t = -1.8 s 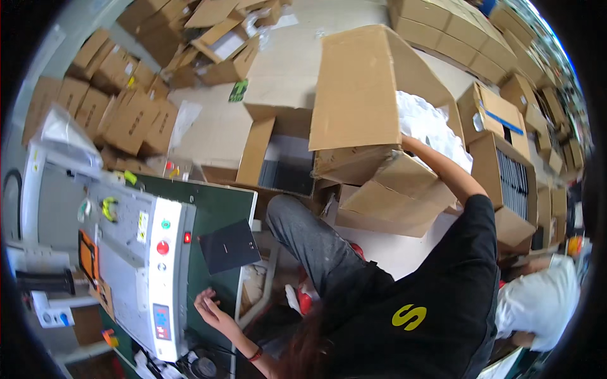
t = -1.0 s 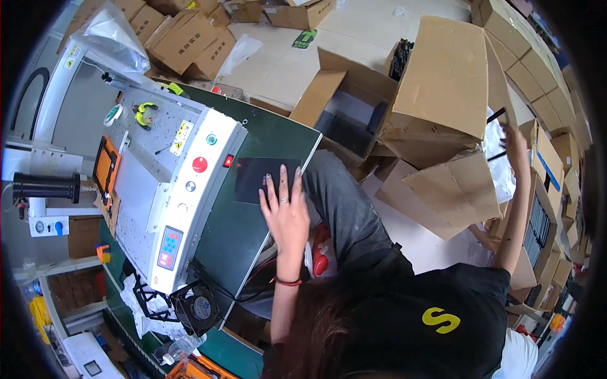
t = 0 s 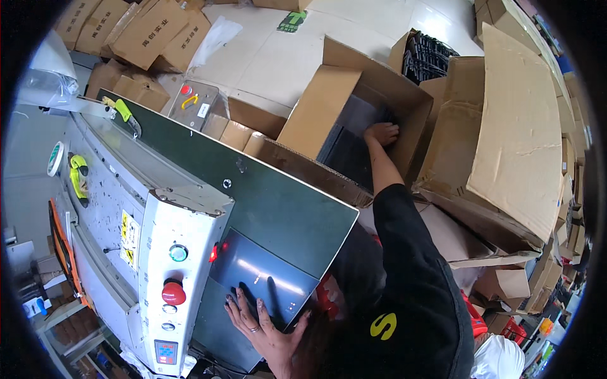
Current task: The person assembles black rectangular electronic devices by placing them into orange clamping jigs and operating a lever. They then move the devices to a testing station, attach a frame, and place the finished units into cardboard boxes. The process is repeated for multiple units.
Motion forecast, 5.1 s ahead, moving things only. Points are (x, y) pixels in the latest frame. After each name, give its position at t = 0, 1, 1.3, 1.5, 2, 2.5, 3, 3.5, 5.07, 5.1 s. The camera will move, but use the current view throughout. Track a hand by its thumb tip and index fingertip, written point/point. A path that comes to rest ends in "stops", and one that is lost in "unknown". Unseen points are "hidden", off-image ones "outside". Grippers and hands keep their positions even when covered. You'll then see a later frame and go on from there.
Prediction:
single black flat panel: (263, 280) (247, 346) (247, 346) (247, 346) (247, 346) (247, 346) hidden hidden hidden hidden
stack of black flat panels: (356, 156) (386, 127) (329, 313) (296, 346) (286, 329) (306, 295) (266, 266) (256, 312) stops
black rectangular plastic frame: (64, 251) (64, 251) (64, 251) (64, 251) (64, 251) (64, 251) (64, 251) (79, 281) outside outside
black rectangular plastic frame: hidden hidden hidden hidden hidden hidden hidden hidden (568, 198) (580, 207)
left hand: (304, 311)/(257, 296) (279, 320)/(239, 311) outside/(247, 338) (312, 368)/(283, 324) (302, 345)/(286, 311) (308, 337)/(300, 310) (307, 294)/(314, 278) (69, 295)/(69, 280) outside outside
right hand: (380, 124)/(396, 125) (402, 138)/(398, 120) (388, 324)/(389, 317) (339, 369)/(314, 377) (347, 350)/(318, 328) (304, 300)/(288, 259) (231, 240)/(230, 196) (572, 226)/(576, 213) (569, 186)/(563, 180) (583, 196)/(578, 187)

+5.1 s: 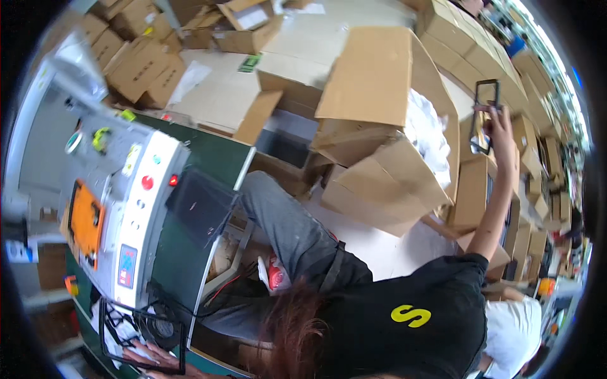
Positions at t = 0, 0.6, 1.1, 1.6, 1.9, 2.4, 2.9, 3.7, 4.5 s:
black rectangular plastic frame: (142, 337) (175, 371) (169, 371) (171, 366) (168, 351) (166, 343) outside outside outside
black rectangular plastic frame: (485, 117) (102, 171) (93, 196) (92, 203) stops
left hand: (144, 375)/(127, 354) outside/(189, 355) outside/(182, 358) outside/(183, 354) (191, 369)/(174, 351) (188, 365)/(174, 343) outside stops
right hand: (488, 108)/(481, 106) (80, 218)/(74, 206) (101, 228)/(95, 227) (103, 218)/(91, 219) (162, 150)/(144, 141) (163, 167)/(147, 155) (96, 293)/(96, 293) (78, 199)/(76, 192) (80, 198)/(75, 191)

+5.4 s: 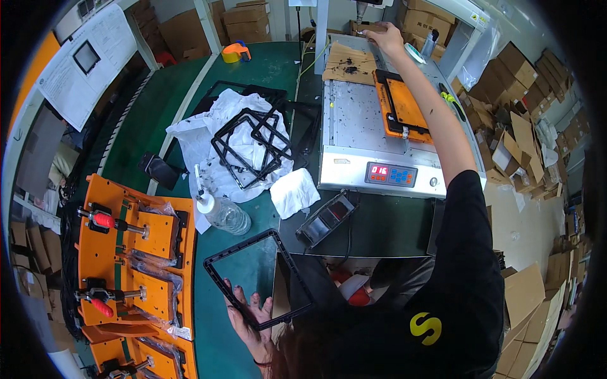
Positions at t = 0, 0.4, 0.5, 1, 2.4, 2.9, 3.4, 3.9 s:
black rectangular plastic frame: (259, 280) (260, 278) (260, 278) (259, 276) (280, 274) (284, 279) (334, 274) (277, 288)
small metal blade tool: (370, 28) (367, 27) (366, 26) (373, 42) (367, 27) hidden hidden hidden
left hand: (228, 309)/(219, 282) (228, 309)/(221, 281) (228, 309)/(222, 280) (228, 307)/(222, 279) (244, 305)/(236, 275) (245, 309)/(239, 278) (290, 306)/(285, 267) (238, 321)/(231, 289)
right hand: (362, 32)/(375, 26) (359, 29)/(374, 23) (359, 30)/(374, 23) (363, 49)/(371, 40) (361, 31)/(373, 23) (461, 118)/(463, 97) (473, 207)/(486, 187) (338, 96)/(331, 71)

